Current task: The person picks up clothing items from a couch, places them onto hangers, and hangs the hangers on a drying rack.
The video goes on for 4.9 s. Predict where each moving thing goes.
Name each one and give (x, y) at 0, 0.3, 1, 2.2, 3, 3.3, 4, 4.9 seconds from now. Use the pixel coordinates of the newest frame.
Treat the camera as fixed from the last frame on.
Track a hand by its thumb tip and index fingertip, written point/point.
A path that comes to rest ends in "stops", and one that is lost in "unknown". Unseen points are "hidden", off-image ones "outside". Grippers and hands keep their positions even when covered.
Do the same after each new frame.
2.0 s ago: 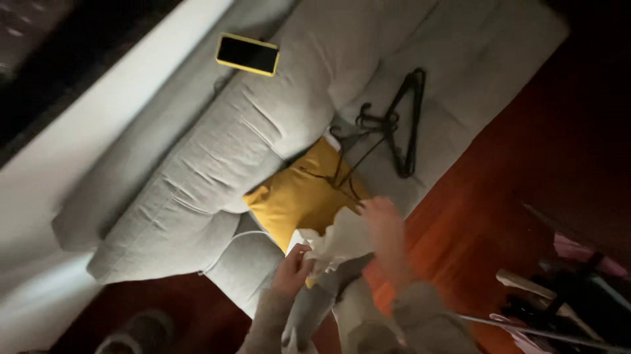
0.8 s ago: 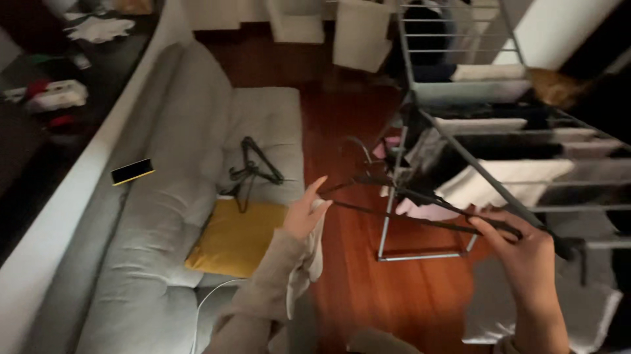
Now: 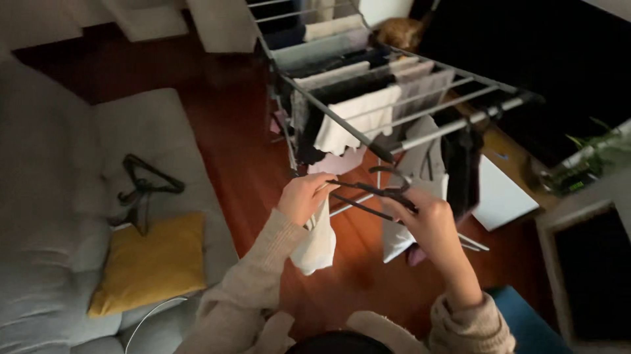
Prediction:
white printed T-shirt: (315, 236) (334, 251) (297, 240) (297, 248) (312, 270) (311, 273) (297, 262) (310, 269)
black plastic hanger: (380, 197) (415, 207) (371, 235) (323, 203) (310, 220) (315, 229) (312, 227) (310, 216)
left hand: (334, 188)/(336, 179) (328, 188)/(347, 182) (321, 217)/(344, 206) (265, 211)/(271, 201) (254, 220)/(256, 211) (262, 224)/(266, 216) (273, 222)/(277, 216) (244, 206)/(246, 203)
right hand: (381, 201)/(397, 202) (432, 215)/(443, 214) (372, 238)/(386, 235) (359, 244)/(362, 233) (405, 235)/(401, 238) (408, 234)/(410, 233) (360, 240)/(363, 226) (371, 233)/(377, 227)

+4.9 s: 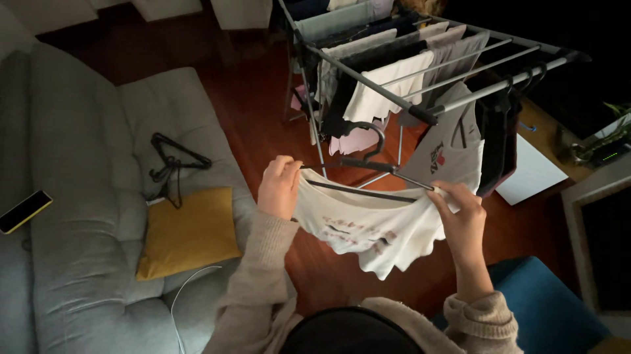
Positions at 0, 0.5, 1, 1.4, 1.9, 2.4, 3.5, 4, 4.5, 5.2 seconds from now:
white printed T-shirt: (365, 226) (361, 220) (358, 228) (370, 231) (368, 237) (354, 237) (394, 251) (436, 192) (447, 174) (448, 173)
black plastic hanger: (363, 177) (363, 177) (367, 184) (370, 185) (370, 194) (367, 202) (425, 202) (463, 152) (455, 130) (464, 132)
left hand: (297, 170)/(299, 167) (319, 167)/(320, 163) (322, 176)/(324, 173) (326, 179)/(328, 173) (311, 180)/(315, 175) (306, 196)/(323, 187) (336, 189)/(350, 174) (407, 134)/(423, 124) (441, 129)/(446, 113) (399, 121)/(401, 125)
right hand: (426, 192)/(432, 185) (423, 191)/(427, 186) (426, 187)/(425, 188) (404, 192)/(401, 182) (400, 206)/(402, 198) (389, 208)/(393, 203) (446, 214)/(449, 213) (472, 173)/(475, 168) (471, 137)/(471, 131) (473, 138)/(473, 136)

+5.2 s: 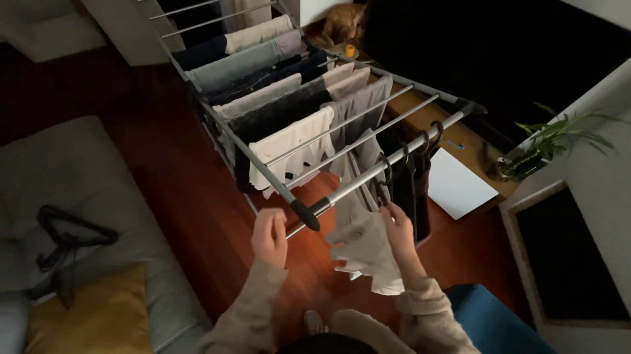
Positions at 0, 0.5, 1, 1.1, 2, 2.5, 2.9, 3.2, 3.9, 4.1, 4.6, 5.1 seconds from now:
white printed T-shirt: (367, 241) (363, 243) (364, 245) (364, 244) (361, 234) (357, 232) (363, 234) (361, 233) (355, 217) (355, 217) (355, 217) hidden
black plastic hanger: (378, 192) (365, 193) (366, 199) (365, 198) (364, 195) (364, 194) (366, 192) (367, 188) (370, 192) (370, 192) hidden hidden
left hand: (287, 214)/(292, 215) (317, 185)/(310, 178) (320, 169)/(321, 167) (318, 166)/(320, 164) (332, 168)/(336, 161) (327, 170)/(335, 154) (323, 176)/(333, 156) (317, 192)/(327, 173) (261, 268)/(268, 259) (226, 291)/(229, 281) outside outside
right hand: (382, 207)/(384, 202) (383, 208)/(385, 203) (387, 216)/(389, 212) (388, 214)/(389, 211) (380, 228)/(387, 221) (386, 231)/(395, 221) (394, 232)/(401, 228) (401, 232)/(407, 226) (343, 270)/(342, 266) (308, 269)/(305, 266) (234, 317)/(231, 311) outside

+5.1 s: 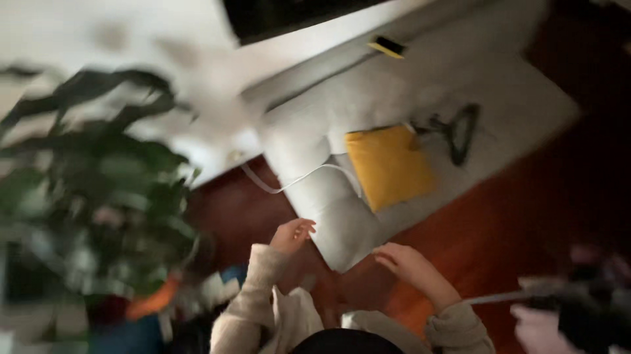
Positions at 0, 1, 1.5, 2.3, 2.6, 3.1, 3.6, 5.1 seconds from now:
black garment: hidden (204, 336) (203, 330) (197, 324) (245, 299) (310, 265) (330, 284) (395, 194)
left hand: (306, 229)/(314, 225) outside/(255, 349) (228, 343)/(212, 340) (244, 339)/(241, 325) (253, 328)/(238, 304) (261, 314)/(259, 295) (237, 297)/(237, 267) (419, 146)/(417, 130)
right hand: (376, 261)/(372, 256) (281, 353)/(279, 349) outside (269, 321)/(268, 313) (295, 285)/(300, 285) (358, 257)/(352, 237) (385, 242)/(389, 232) (408, 179)/(416, 169)

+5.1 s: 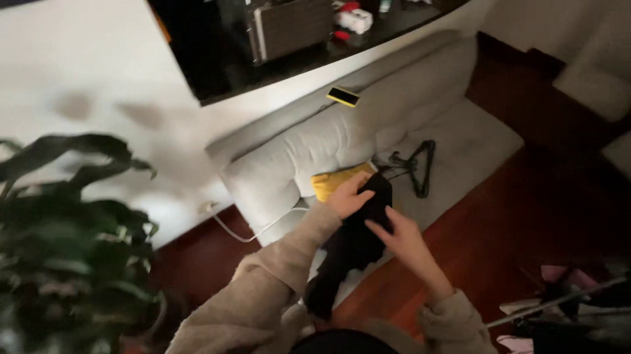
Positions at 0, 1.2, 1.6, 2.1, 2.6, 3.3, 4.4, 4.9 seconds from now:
black garment: (353, 241) (408, 194) (388, 191) (390, 227) (385, 228) (396, 222) (377, 176) (381, 188)
left hand: (374, 190)/(372, 175) (362, 129)/(366, 124) (350, 107)/(347, 98) (402, 211)/(409, 200) (417, 191)/(424, 178) (423, 185)/(426, 183) (355, 129)/(368, 115) (362, 175)/(360, 173)
right hand: (364, 224)/(372, 213) (462, 168)/(462, 165) (445, 200)/(446, 191) (401, 193)/(409, 200) (431, 219)/(434, 210) (434, 215)/(434, 202) (416, 211)/(422, 203) (403, 192)/(403, 192)

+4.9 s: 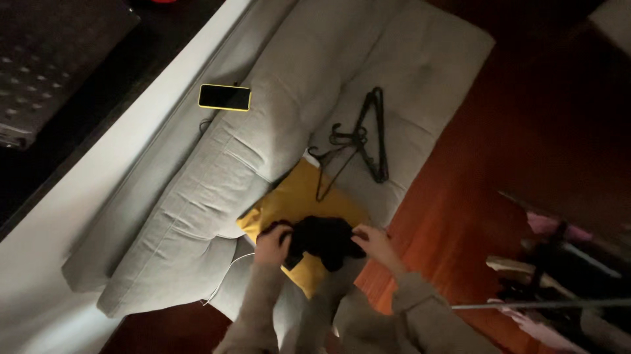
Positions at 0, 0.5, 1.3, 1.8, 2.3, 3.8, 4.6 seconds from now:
thin black hanger with wide neck: (330, 167) (330, 167) (326, 175) (321, 195) outside outside outside
black garment: (320, 242) (309, 230) (309, 228) (303, 244) outside outside outside
left hand: (290, 237)/(288, 229) (295, 252)/(296, 244) (295, 247)/(293, 241) (300, 248)/(303, 237) outside outside outside
right hand: (350, 237)/(351, 230) (338, 200)/(337, 200) (325, 213)/(325, 212) (340, 241)/(346, 223) outside outside outside

